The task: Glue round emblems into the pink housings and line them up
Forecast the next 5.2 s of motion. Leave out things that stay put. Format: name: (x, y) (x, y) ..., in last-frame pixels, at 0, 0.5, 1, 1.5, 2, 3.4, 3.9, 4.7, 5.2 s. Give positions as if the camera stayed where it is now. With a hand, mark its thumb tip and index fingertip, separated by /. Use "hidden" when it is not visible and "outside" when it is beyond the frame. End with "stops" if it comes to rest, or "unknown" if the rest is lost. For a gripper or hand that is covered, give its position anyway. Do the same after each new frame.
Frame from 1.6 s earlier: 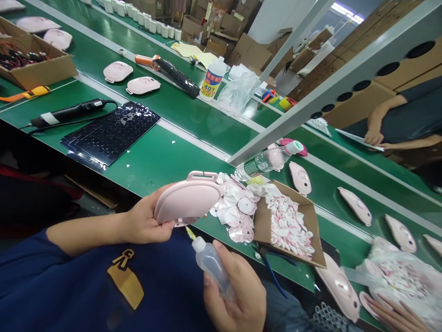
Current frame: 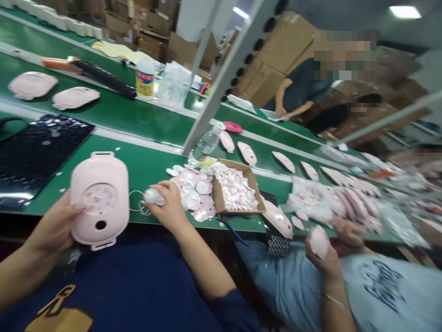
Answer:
pink oval housing: (99, 200) (115, 202) (128, 205) (146, 227) (149, 223) (86, 159) (154, 124) stops
pink oval housing: (75, 97) (75, 97) (75, 97) (75, 97) (75, 97) (75, 97) (75, 97) (104, 103) (123, 179)
small clear glue bottle with yellow tip: (153, 196) (148, 182) stops
small white character emblem: hidden hidden hidden (151, 224) (155, 223) (93, 153) hidden hidden hidden
right hand: (149, 200)/(152, 186) (190, 184)/(188, 176) (236, 194)/(235, 194) (158, 238)/(147, 227) (167, 233)/(188, 197) (187, 230)/(189, 211) (198, 238)/(199, 223) (200, 220)/(199, 211) (200, 218)/(186, 211)

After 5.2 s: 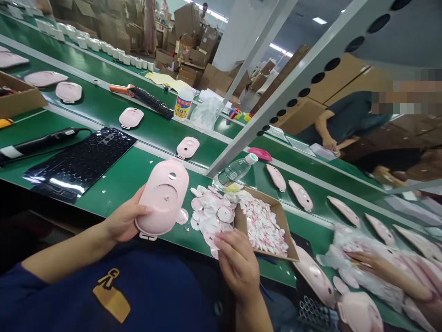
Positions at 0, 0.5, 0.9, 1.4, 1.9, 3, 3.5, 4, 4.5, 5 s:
pink oval housing: (162, 197) (174, 207) (176, 214) (177, 220) (180, 222) (178, 229) (173, 215) (152, 196) (146, 191) (161, 196)
small clear glue bottle with yellow tip: (173, 197) (173, 197) (173, 197) (173, 197) (173, 197) (173, 197) (174, 196) (175, 196) (177, 196) (175, 240)
round pink printed disc: (216, 247) (188, 217) (181, 218) (181, 224) (184, 230) (191, 229) (172, 219) (151, 200) (146, 196) hidden
left hand: (155, 207)/(159, 182) (166, 222)/(171, 193) (168, 227)/(175, 198) (170, 234)/(181, 205) (171, 238)/(182, 208) (150, 218)/(160, 207) (163, 223)/(168, 198) (147, 201)/(145, 185) (139, 199)/(135, 179) (146, 214)/(149, 186)
right hand: (222, 249)/(211, 239) (189, 228)/(185, 218) (186, 225)/(177, 215) (182, 228)/(182, 221) (185, 232)/(186, 226) (202, 231)/(206, 195) (175, 226)/(193, 195) (203, 218)/(223, 198) (171, 199)/(177, 192) (166, 246)/(168, 225)

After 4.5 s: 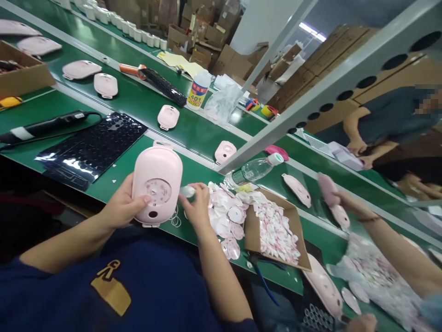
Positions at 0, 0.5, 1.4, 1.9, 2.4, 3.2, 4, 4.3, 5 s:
pink oval housing: (157, 185) (171, 191) (171, 201) (165, 192) (160, 186) (191, 212) (194, 216) stops
small clear glue bottle with yellow tip: (187, 192) (185, 241) (183, 245) (197, 227) (224, 219) (240, 277) (239, 279) (240, 280) (243, 282)
round pink printed disc: (157, 192) hidden hidden hidden (160, 197) (185, 232) stops
left hand: (151, 195)/(146, 172) (158, 211)/(162, 183) (155, 215)/(165, 190) unknown
right hand: (181, 195)/(187, 188) (180, 251)/(182, 227) (179, 252)/(178, 236) (206, 236)/(208, 217) (225, 235)/(227, 218) (237, 283)/(245, 262) (234, 282)/(244, 262) (237, 285)/(244, 264) (240, 287)/(250, 266)

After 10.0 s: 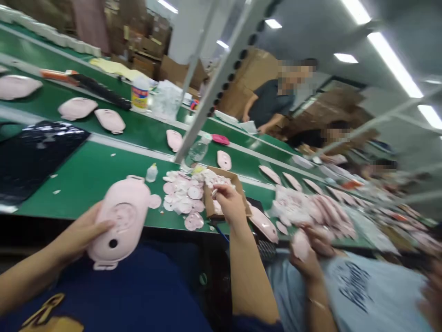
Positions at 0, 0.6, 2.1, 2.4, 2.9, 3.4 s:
pink oval housing: hidden (141, 222) (143, 218) (144, 220) (144, 220) (149, 215)
small white character emblem: (213, 192) (142, 220) (143, 219) (144, 221) (146, 222) (148, 224)
right hand: (209, 192)/(204, 189) (152, 238)/(140, 230) (142, 241)/(141, 225) (150, 229)/(143, 224) (159, 227)/(166, 209) (154, 227)/(172, 199)

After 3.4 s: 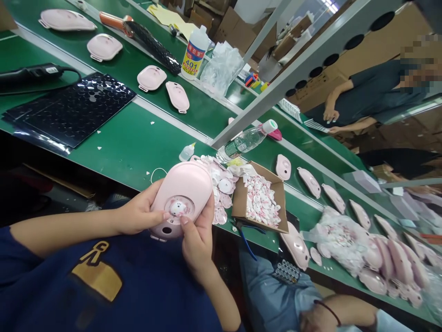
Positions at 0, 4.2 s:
pink oval housing: (182, 199) (235, 119)
left hand: (174, 212)/(178, 180) (189, 155)/(183, 143)

